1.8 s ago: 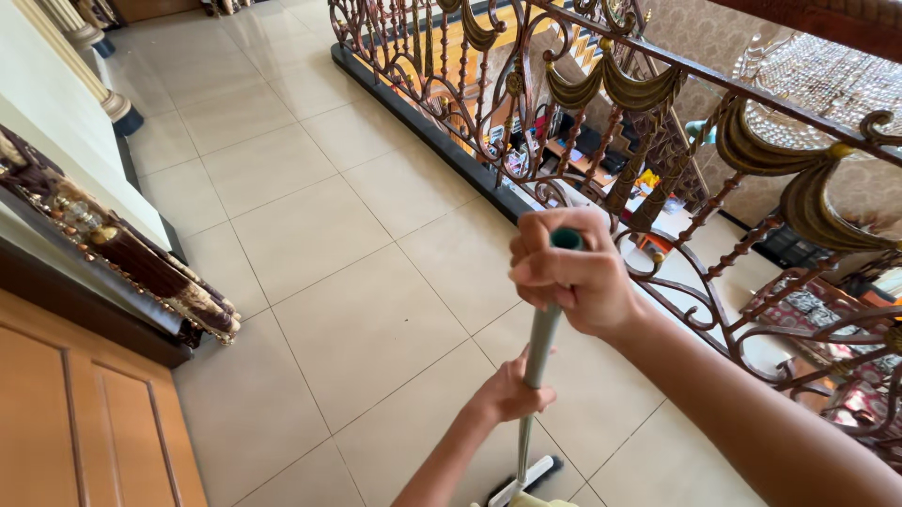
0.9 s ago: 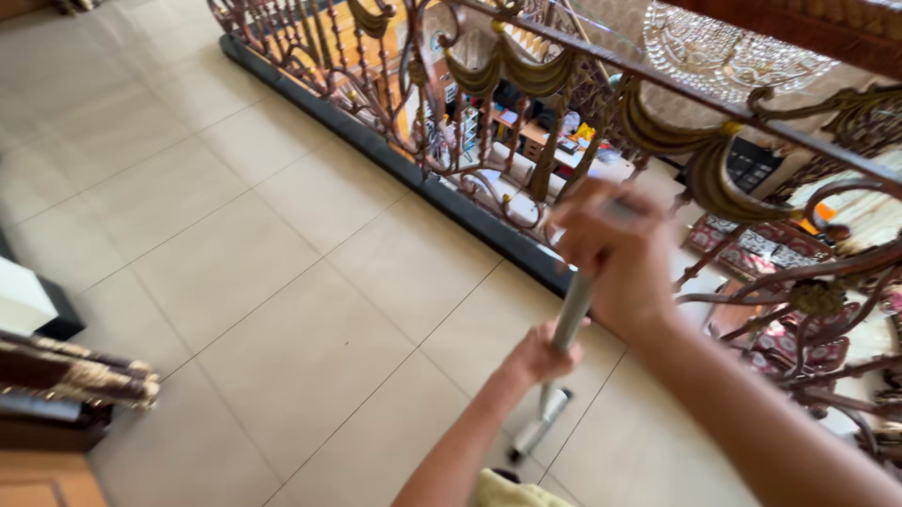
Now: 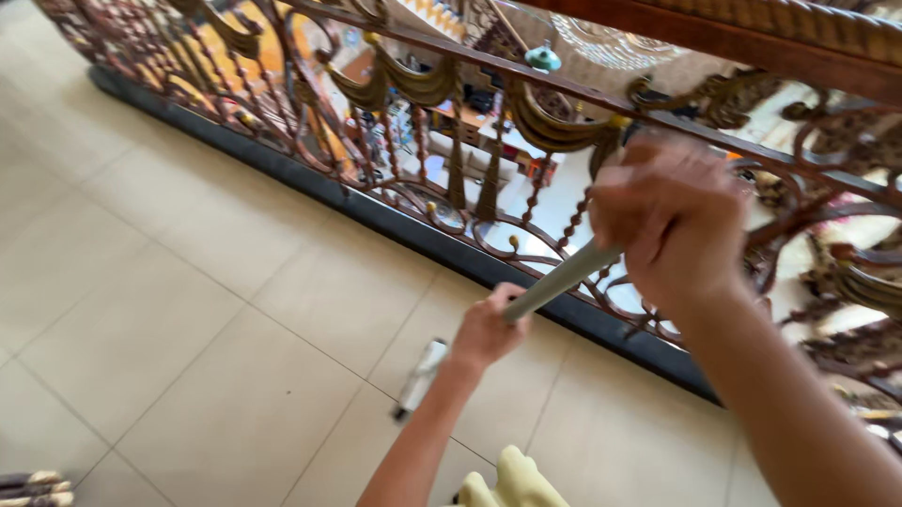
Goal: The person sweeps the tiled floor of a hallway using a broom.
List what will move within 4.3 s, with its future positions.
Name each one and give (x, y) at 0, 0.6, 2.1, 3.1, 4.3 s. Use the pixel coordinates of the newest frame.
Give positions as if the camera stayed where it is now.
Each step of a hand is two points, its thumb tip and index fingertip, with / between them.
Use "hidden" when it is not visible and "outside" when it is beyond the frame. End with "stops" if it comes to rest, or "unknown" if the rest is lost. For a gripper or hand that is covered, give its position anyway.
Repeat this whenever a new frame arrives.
broom with grey handle and white head: (528, 301) (445, 374) (500, 125) (394, 94) (393, 28)
left hand: (520, 308)/(517, 295) (435, 374)/(446, 346) (501, 172)/(505, 168) (407, 130)/(399, 115) (403, 78)/(376, 74)
right hand: (624, 200)/(654, 228) (498, 375)/(524, 373) outside (418, 20)/(426, 26) outside

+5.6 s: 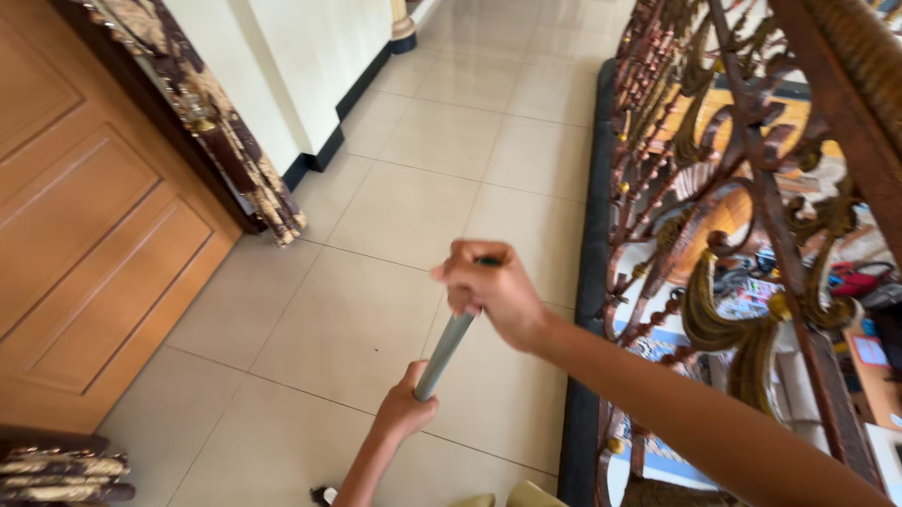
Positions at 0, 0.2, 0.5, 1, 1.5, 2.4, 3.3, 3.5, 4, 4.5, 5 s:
broom with grey handle and white head: (433, 375) (421, 355) (386, 331) (309, 333) (307, 300) (361, 316) (481, 316) (518, 270) (589, 320) (543, 293) (386, 314)
left hand: (436, 392)/(432, 356) (435, 369)/(427, 334) (397, 328)/(400, 325) (339, 360)/(339, 329) (340, 294)/(350, 303) (405, 310)/(406, 296) (507, 324)/(507, 304) (538, 288)/(531, 277) (608, 348)/(596, 334) (560, 298)/(553, 290) (398, 343)/(404, 312)
right hand: (439, 267)/(483, 276) (395, 300)/(434, 312) (311, 379)/(351, 371) (261, 207)/(297, 229) (221, 307)/(250, 300) (299, 322)/(335, 325) (477, 296)/(509, 311) (520, 245)/(545, 259) (615, 207)/(636, 223) (545, 304)/(585, 311) (397, 198)/(406, 212)

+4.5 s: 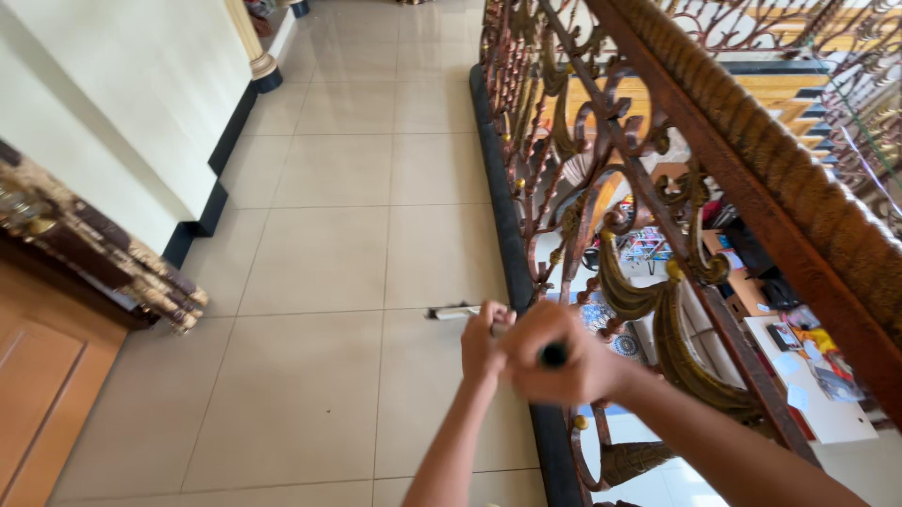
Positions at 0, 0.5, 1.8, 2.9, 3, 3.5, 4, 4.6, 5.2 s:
broom with grey handle and white head: (499, 330) (337, 409) (178, 340) (78, 288) (50, 272) (5, 270) outside (38, 258) (106, 215)
left hand: (511, 320)/(502, 313) (356, 421)/(354, 382) (236, 360)/(218, 335) (160, 311)/(158, 293) (157, 279)/(155, 259) (80, 313)/(95, 293) (119, 254)/(118, 230) (105, 283)/(100, 259) (175, 244)/(182, 227)
right hand: (514, 362)/(557, 360) (321, 296)/(338, 313) (60, 267)/(93, 278) outside outside outside outside outside (57, 98)/(55, 115)

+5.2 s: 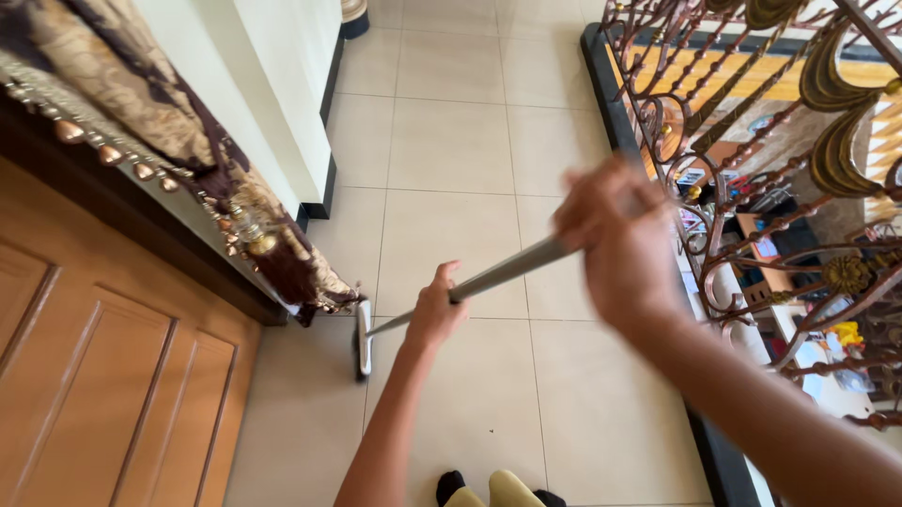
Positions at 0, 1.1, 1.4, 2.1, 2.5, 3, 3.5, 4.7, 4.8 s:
broom with grey handle and white head: (468, 289) (440, 284) (487, 336) (612, 299) (589, 333) (802, 298) (723, 324) (862, 285) (901, 284)
left hand: (467, 296)/(459, 270) (453, 287)/(443, 271) (482, 333)/(477, 302) (595, 311)/(577, 279) (585, 326)/(575, 300) (743, 314)/(723, 295) (679, 312)/(669, 293) (791, 304)/(794, 283) (815, 295)/(822, 279)
right hand: (575, 176)/(595, 210) (474, 258)/(515, 266) (499, 252)/(550, 269) (749, 149)/(797, 177) (654, 331)/(697, 345) outside (836, 335)/(877, 346) outside outside

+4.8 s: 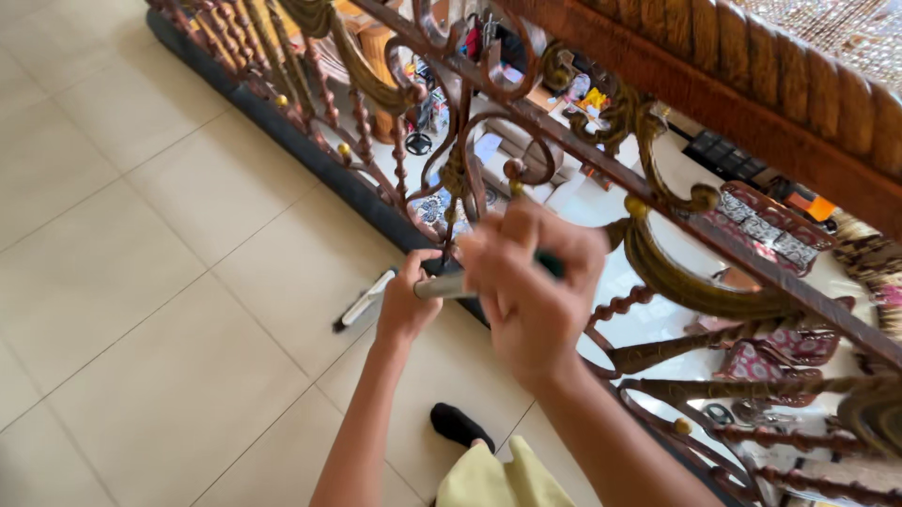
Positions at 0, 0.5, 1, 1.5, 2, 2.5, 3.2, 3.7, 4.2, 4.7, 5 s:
broom with grey handle and white head: (431, 287) (530, 274) (458, 192) (390, 136) (333, 85) (353, 80) (354, 70) (300, 188) (216, 190) (161, 283) (96, 272)
left hand: (437, 275)/(435, 248) (527, 277)/(529, 275) (447, 205)/(440, 186) (412, 177)/(413, 147) (355, 112)/(331, 102) (368, 118)/(336, 100) (371, 124)/(325, 108) (289, 192)/(265, 188) (271, 213)/(226, 219) (191, 271)/(202, 268) (178, 274)/(134, 286)
right hand: (481, 238)/(503, 277) (494, 78)/(514, 113) (507, 128)/(536, 145) outside outside/(354, 8) outside outside (271, 150)/(298, 130) (45, 42)/(90, 34) (97, 309)/(134, 272) outside

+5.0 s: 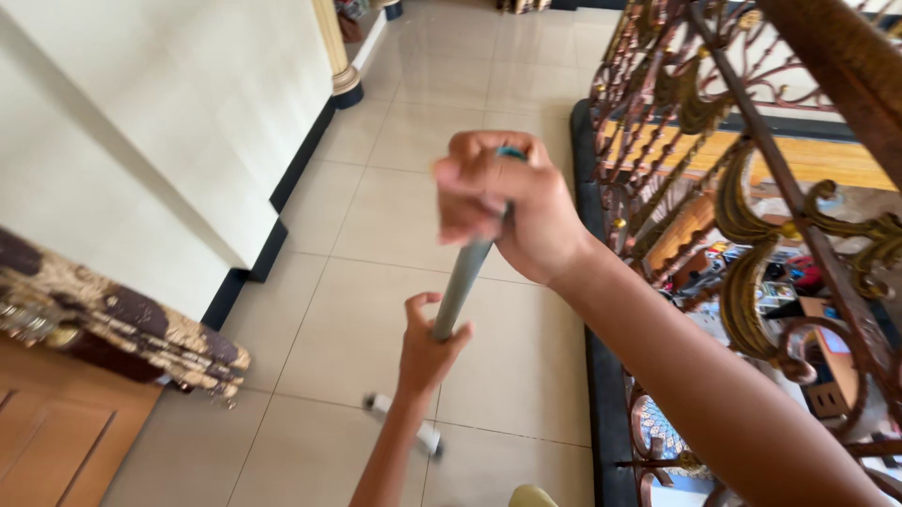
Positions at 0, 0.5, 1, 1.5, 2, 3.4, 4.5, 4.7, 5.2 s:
broom with grey handle and white head: (448, 317) (361, 364) (352, 290) (380, 272) (313, 233) (333, 208) (466, 225) (527, 234) (567, 302)
left hand: (465, 325)/(435, 305) (406, 362)/(386, 348) (369, 267)/(370, 283) (425, 281)/(419, 298) (356, 274)/(342, 290) (385, 232)/(387, 236) (505, 250)/(488, 259) (549, 291)/(543, 294) (575, 335)/(570, 336)
right hand: (447, 197)/(488, 215) (312, 364)/(365, 345) (284, 290)/(330, 286) (312, 240)/(345, 242) (269, 95)/(282, 108) (267, 183)/(288, 189) (469, 162)/(472, 173) (577, 94)/(582, 122) (603, 253)/(604, 279)

